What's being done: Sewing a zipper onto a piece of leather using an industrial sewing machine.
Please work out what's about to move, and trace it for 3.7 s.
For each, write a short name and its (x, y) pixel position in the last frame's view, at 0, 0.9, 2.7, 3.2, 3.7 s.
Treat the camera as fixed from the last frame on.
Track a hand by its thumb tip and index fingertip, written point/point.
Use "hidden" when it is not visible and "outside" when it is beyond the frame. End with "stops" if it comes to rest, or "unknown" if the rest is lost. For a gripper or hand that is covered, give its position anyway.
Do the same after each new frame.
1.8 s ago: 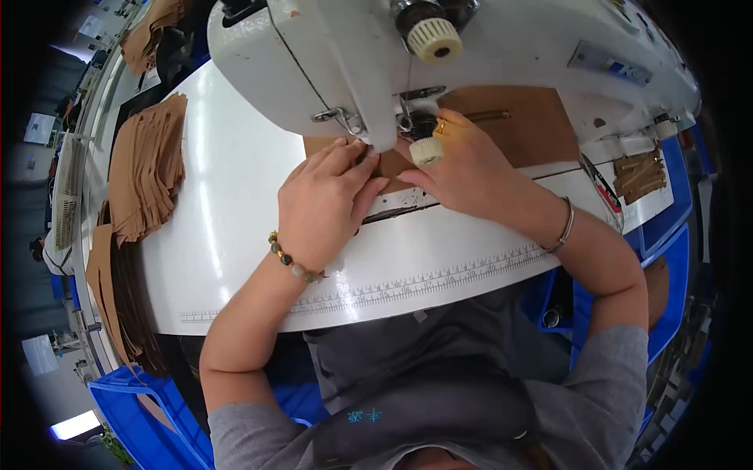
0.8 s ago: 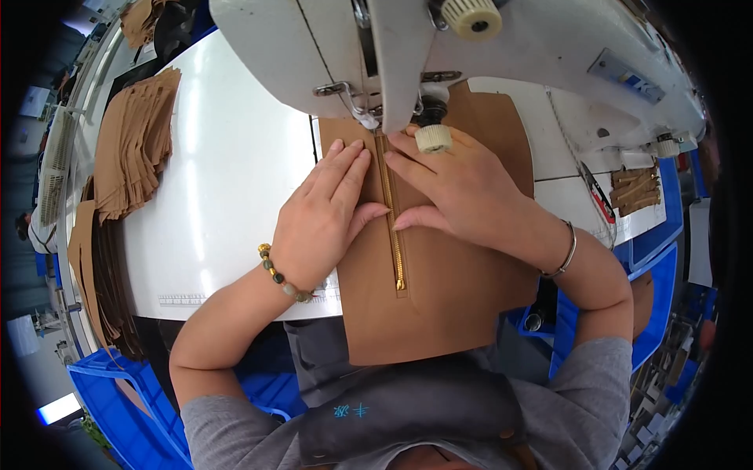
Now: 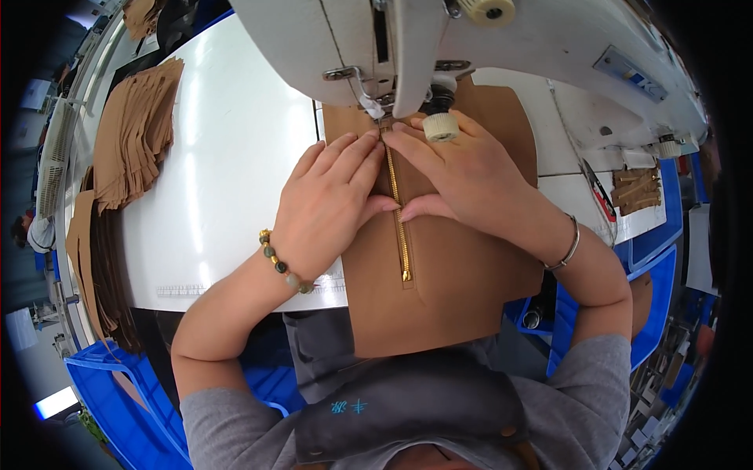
brown leather panel with gold zipper: (435, 229) (431, 223) (429, 201) (430, 200) (456, 181)
left hand: (387, 205)/(380, 143) (390, 200)/(378, 142) (391, 290)/(399, 278) (391, 303)/(397, 284) (413, 287)/(404, 279)
right hand: (405, 215)/(395, 144) (408, 212)/(399, 137) (472, 313)/(431, 267) (477, 327)/(435, 278) (563, 228)/(543, 230)

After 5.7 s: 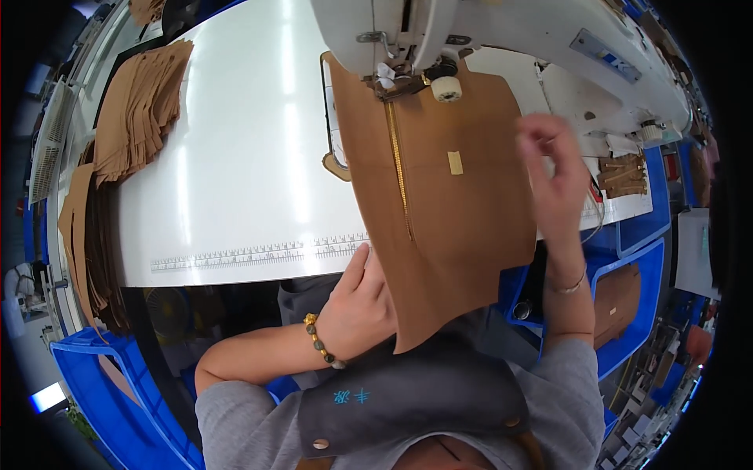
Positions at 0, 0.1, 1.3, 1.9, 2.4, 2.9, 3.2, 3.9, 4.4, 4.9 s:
brown leather panel with gold zipper: (435, 170) (430, 170) (424, 156) (423, 148) (420, 147) (416, 143) (415, 125) (414, 116) (412, 109) (421, 116)
left hand: (399, 292)/(413, 258) (395, 298)/(411, 265) (389, 249)/(387, 163) (394, 235)/(389, 148) (388, 185)/(377, 113) (387, 173)/(377, 111) (377, 176)/(370, 133) (383, 197)/(383, 145) (383, 158)/(378, 113) (336, 135)/(352, 110)
right hand: (528, 125)/(525, 112) (443, 239)/(442, 206) (415, 233)/(407, 174) (416, 231)/(408, 156) (404, 183)/(400, 122) (404, 173)/(401, 120) (410, 188)/(406, 144) (412, 192)/(406, 150) (407, 155)/(401, 117) (403, 200)/(395, 169)

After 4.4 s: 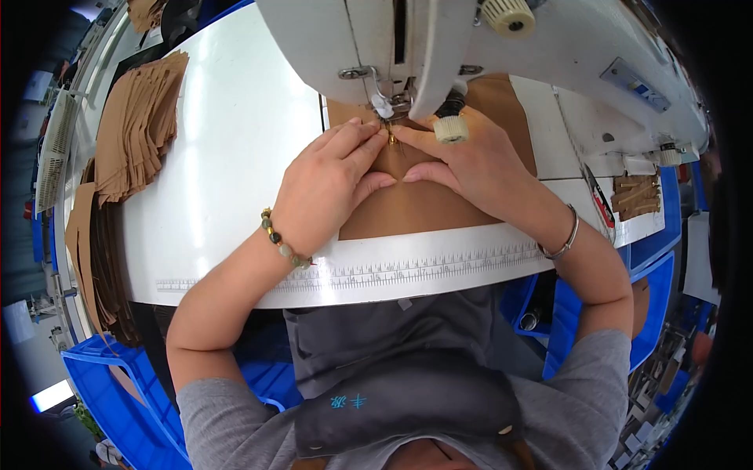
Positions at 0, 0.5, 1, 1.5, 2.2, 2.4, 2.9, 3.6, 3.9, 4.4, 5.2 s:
left hand: (386, 183)/(381, 133) (335, 162)/(351, 135) (367, 175)/(368, 165) (377, 173)/(380, 161) (361, 185)/(357, 185) (346, 198)/(345, 202) (394, 223)/(387, 155) (395, 212)/(385, 147) (393, 214)/(385, 151) (392, 195)/(381, 138) (393, 189)/(379, 133)
right hand: (411, 179)/(406, 137) (407, 228)/(398, 198) (433, 157)/(436, 144) (428, 163)/(425, 145) (416, 167)/(408, 146) (408, 187)/(398, 152) (405, 194)/(405, 159) (433, 135)/(428, 131) (414, 182)/(409, 146) (409, 175)/(408, 142) (410, 171)/(409, 139)

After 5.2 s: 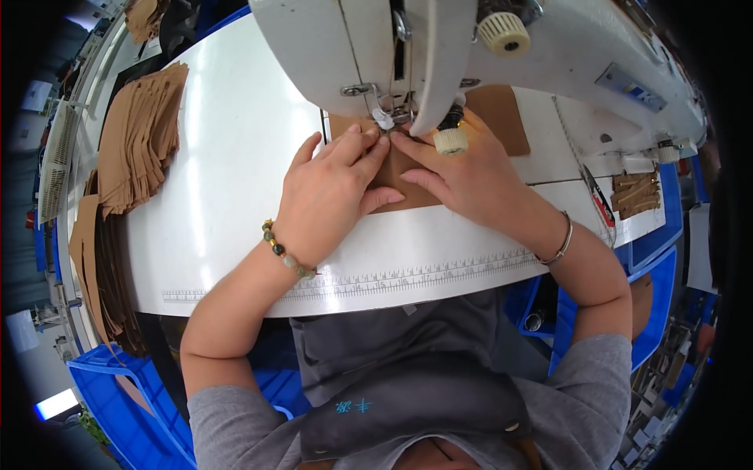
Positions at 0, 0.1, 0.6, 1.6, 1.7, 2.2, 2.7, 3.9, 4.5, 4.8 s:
brown leather panel with gold zipper: (412, 132) (411, 132) (411, 131) (460, 176) (458, 177) (453, 173) (453, 169) (462, 152) (466, 143) (467, 146)
left hand: (394, 197)/(379, 142) (394, 197)/(380, 142) (394, 193)/(383, 139) (395, 219)/(381, 150) (395, 219)/(381, 150) (395, 210)/(375, 143) (394, 207)/(374, 142) (390, 191)/(376, 137) (377, 231)/(388, 196) (377, 229)/(395, 194)
right hand: (411, 178)/(409, 147) (411, 178)/(409, 147) (408, 180)/(408, 151) (414, 206)/(405, 153) (415, 212)/(404, 154) (411, 202)/(410, 150) (408, 199)/(410, 149) (406, 258)/(409, 191) (297, 230)/(315, 176) (341, 268)/(339, 221)

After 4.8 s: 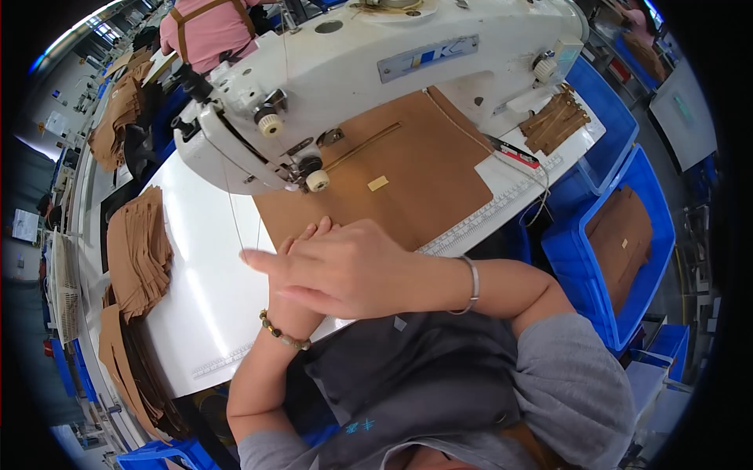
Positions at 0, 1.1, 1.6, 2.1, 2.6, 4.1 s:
brown leather panel with gold zipper: (374, 174) (418, 253) (423, 256) (421, 259) (406, 201) (615, 234)
red and black thread snips: (513, 153) (383, 206) (340, 206) (514, 131) (536, 151) (536, 151)
left hand: (334, 266)/(335, 234) (367, 342)/(377, 321) (368, 341)/(380, 325) (361, 337)/(374, 327) (319, 336)/(308, 323) (315, 334)/(302, 312)
right hand: (290, 289)/(273, 256) (397, 205)/(395, 192) (358, 200)/(360, 191) (496, 141)/(495, 127) (531, 197)/(536, 188) (564, 119)/(551, 111)

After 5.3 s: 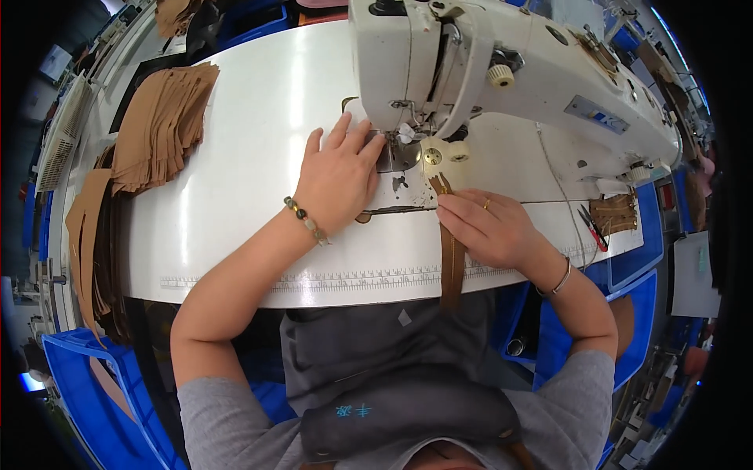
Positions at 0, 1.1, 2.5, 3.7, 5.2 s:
brown zipper strip: (452, 241) (440, 245) (441, 237) (444, 223) (440, 297)
small brown fabric lining piece: hidden (159, 119) (418, 248) (423, 236) (434, 215)
left hand: (366, 168)/(376, 135) (131, 129)/(133, 121) (372, 217)/(392, 179) (383, 238)/(396, 206) (424, 208)/(411, 164)
right hand: (453, 227)/(448, 213) (447, 221)/(432, 208) (425, 203)/(410, 189) (423, 183)/(405, 165) (432, 303)/(425, 285)

